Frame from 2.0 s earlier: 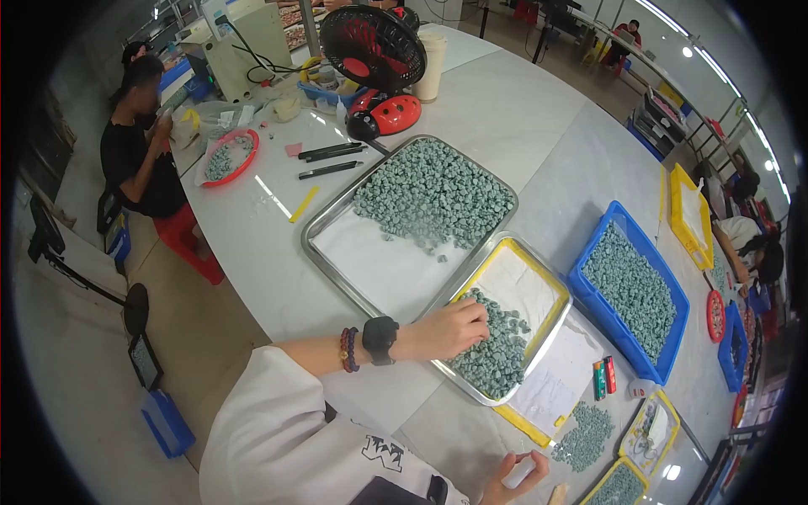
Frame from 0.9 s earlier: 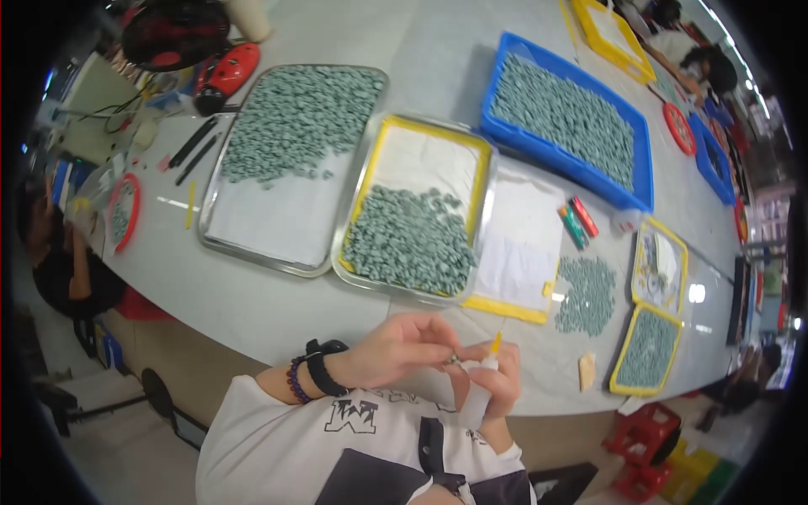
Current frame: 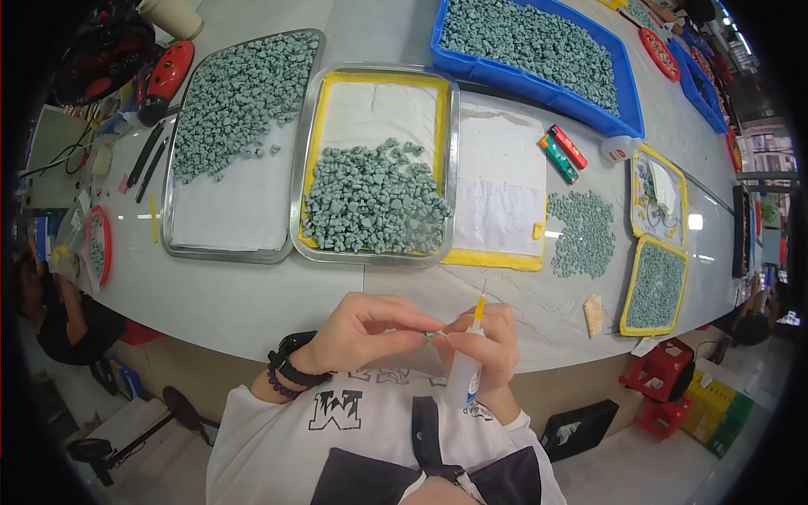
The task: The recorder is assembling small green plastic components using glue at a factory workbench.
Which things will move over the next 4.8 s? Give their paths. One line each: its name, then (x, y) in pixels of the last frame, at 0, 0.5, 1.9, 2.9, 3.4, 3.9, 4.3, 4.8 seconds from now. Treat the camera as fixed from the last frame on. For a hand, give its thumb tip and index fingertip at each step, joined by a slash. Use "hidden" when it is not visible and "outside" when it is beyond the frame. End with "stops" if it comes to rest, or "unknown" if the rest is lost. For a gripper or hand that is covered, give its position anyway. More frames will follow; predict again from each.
glue bottle with yellow nozzle: (465, 371) (496, 391) (501, 382) (478, 292) stops
green plastic component: (431, 336) (418, 330) (424, 331) (410, 324) (432, 334) (435, 339) (435, 343) (431, 330)
left hand: (413, 345)/(430, 332) (406, 340)/(407, 315) (409, 343)/(414, 316) (401, 336)/(410, 314) (419, 344)/(422, 330) (418, 343)/(429, 333) (418, 350)/(432, 340) (409, 336)/(420, 333)
right hand: (431, 350)/(444, 336) (510, 437)/(451, 358) (502, 402)/(458, 354) (555, 224)/(555, 220) (442, 342)/(452, 336) (427, 341)/(446, 330) (428, 351)/(448, 339) (435, 334)/(440, 328)

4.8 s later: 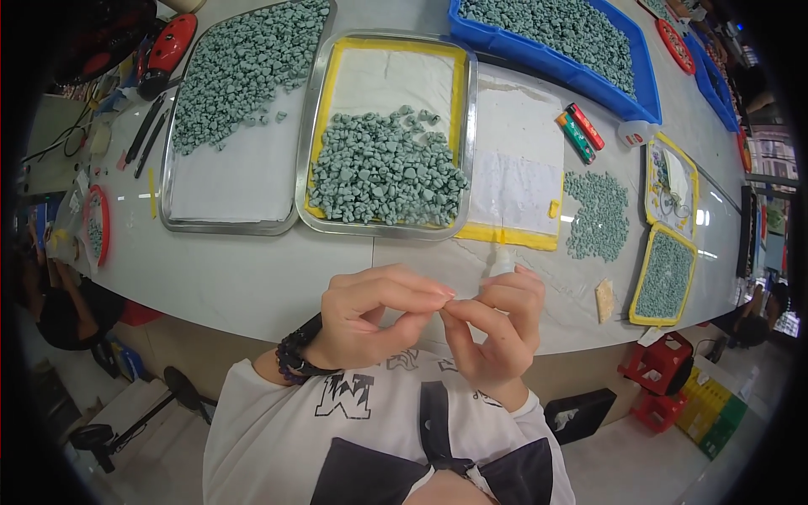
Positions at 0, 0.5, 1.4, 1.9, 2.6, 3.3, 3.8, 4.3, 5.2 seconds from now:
glue bottle with yellow nozzle: (501, 263) (501, 263) (501, 263) (497, 288) (531, 365) (520, 354) (523, 351) (490, 282) (498, 271)
green plastic component: (442, 307) (452, 294) (249, 160) stops
green plastic component: hidden hidden hidden (366, 297) (434, 301) (431, 304) (431, 302) (415, 290) (415, 300)
left hand: (420, 312)/(434, 309) (427, 311)/(443, 298) (393, 120)/(402, 110) (353, 291)/(375, 284) (417, 304)/(432, 287) (417, 305)/(433, 289) (417, 304)/(434, 287) (400, 293)/(419, 272) (402, 300)/(418, 287)
right hand: (447, 311)/(455, 304) (454, 310)/(459, 303) (473, 379)/(500, 336) (476, 306)/(498, 263) (540, 385)/(475, 330) (516, 383)/(463, 326) (514, 379)/(467, 327) (489, 270)/(483, 256) (572, 196)/(575, 189)

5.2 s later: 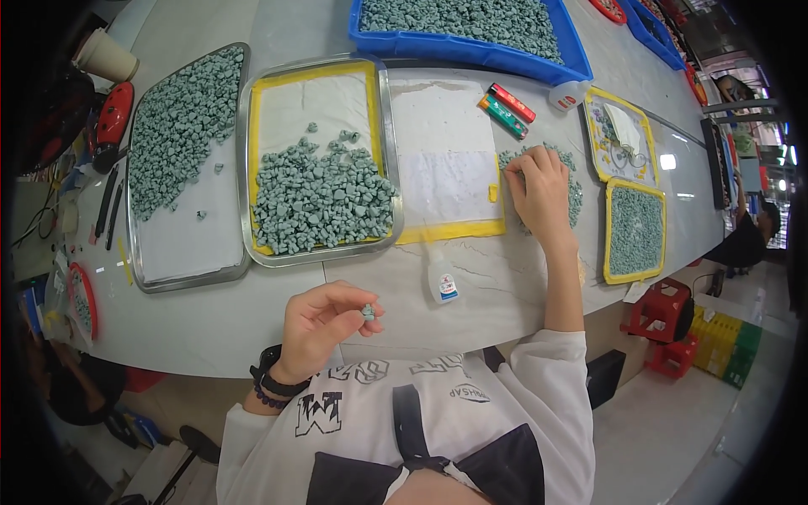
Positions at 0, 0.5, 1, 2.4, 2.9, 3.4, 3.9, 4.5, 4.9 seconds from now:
green plastic component: (367, 312) (374, 317) (377, 317) (380, 328) (378, 325) (375, 328) (372, 326) (325, 292) (195, 195)
left hand: (355, 314)/(369, 299) (371, 322)/(381, 302) (373, 321)/(385, 308) (378, 336)/(384, 324) (376, 335)/(380, 325) (378, 342)/(382, 329) (372, 338)/(380, 328) (310, 295)/(318, 270) (292, 219)/(298, 195)
right hand: (514, 175)/(515, 168) (399, 323)/(399, 319) (402, 322)/(399, 315) (403, 333)/(404, 322) (405, 332)/(405, 323) (408, 339)/(408, 334) (396, 338)/(392, 329) (447, 314)/(460, 292) (456, 303)/(461, 257)

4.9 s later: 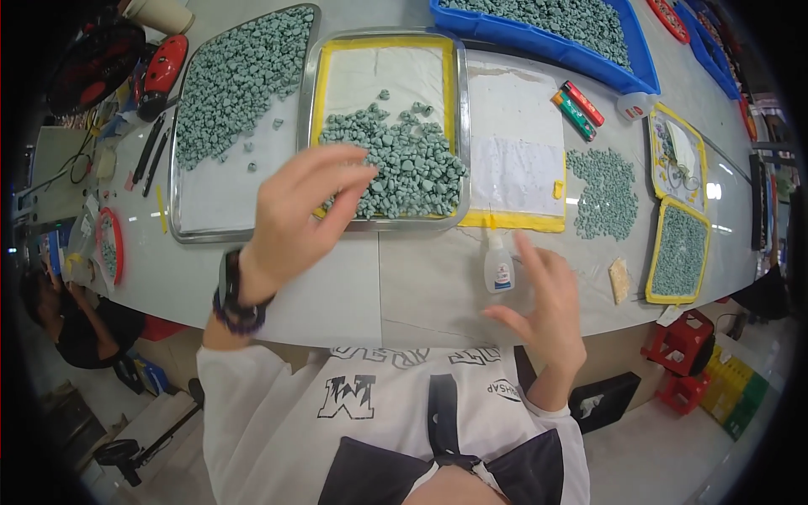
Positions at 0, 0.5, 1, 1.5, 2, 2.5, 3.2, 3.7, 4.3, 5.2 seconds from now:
glue bottle with yellow nozzle: (499, 268) (563, 348) (464, 363) (500, 371) (513, 365) (510, 365) (505, 365) (513, 369) (497, 289) (497, 289)
green plastic component: hidden hidden (426, 316) (428, 303) (430, 309) (428, 308) (424, 306) (426, 305) (418, 292) (419, 297)
left hand: (356, 184)/(367, 159) (406, 244)/(426, 230) (425, 302)/(425, 288) (418, 304)/(434, 283) (418, 320)/(429, 292) (418, 316)/(425, 292) (413, 313)/(421, 289) (417, 312)/(422, 288) (406, 293)/(412, 277) (410, 300)/(415, 283)
right hand: (505, 296)/(519, 250) (501, 357)/(559, 324) (435, 344)/(436, 333) (448, 388)/(474, 346) (518, 405)/(467, 334) (499, 394)/(460, 331) (493, 388)/(456, 331) (501, 393)/(465, 331) (580, 230)/(581, 216) (576, 176)/(580, 172)

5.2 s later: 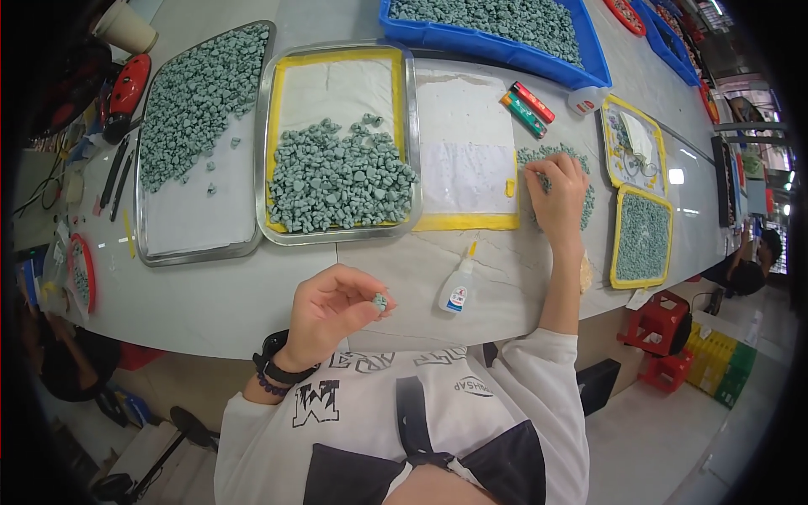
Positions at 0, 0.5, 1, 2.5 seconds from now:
green plastic component: (380, 302) (397, 319) (395, 314) (391, 310)
left hand: (372, 305)/(375, 288) (387, 326)/(388, 309) (387, 320)/(388, 308) (378, 315)/(384, 304)
right hand: (530, 172)/(534, 168) (416, 329)/(414, 314) (417, 321)/(415, 311) (404, 320)/(406, 310)

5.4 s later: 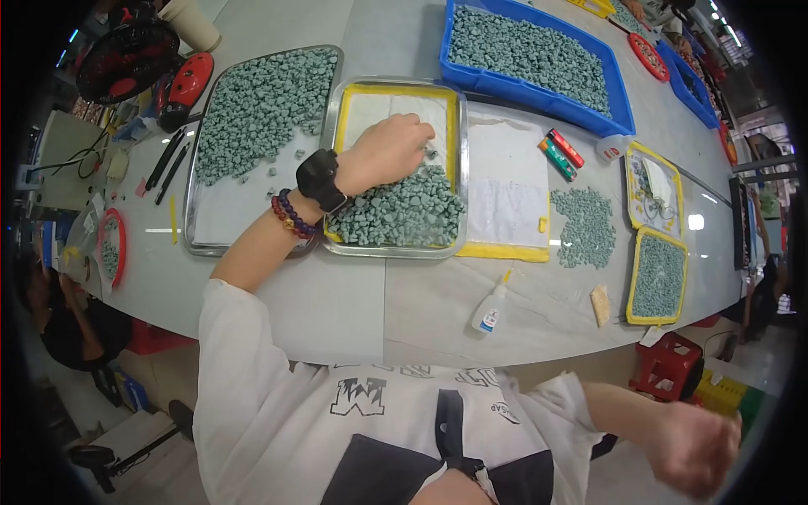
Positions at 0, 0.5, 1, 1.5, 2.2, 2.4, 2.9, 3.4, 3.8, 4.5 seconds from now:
glue bottle with yellow nozzle: (489, 312) (491, 312) (529, 356) (517, 351) (515, 351) (517, 352) (524, 344) (494, 291) stops
green plastic component: hidden hidden (446, 298) (442, 308) (442, 311) (441, 310) (431, 303) (424, 299) (424, 300) (448, 326)
left hand: (417, 150)/(424, 139) (387, 192)/(400, 177) (437, 298)/(448, 276) (429, 314)/(444, 297) (431, 318)/(445, 300) (431, 316)/(444, 300) (426, 316)/(440, 295) (413, 305)/(425, 289) (413, 305)/(425, 289) (437, 333)/(458, 299)
right hand: (696, 485)/(725, 454) (481, 336)/(498, 288) (504, 398)/(507, 325) (520, 385)/(473, 328) (509, 370)/(476, 328) (510, 367)/(477, 330) (501, 352)/(493, 315) (565, 258)/(567, 249) (571, 241)/(573, 237) (465, 301)/(473, 295)

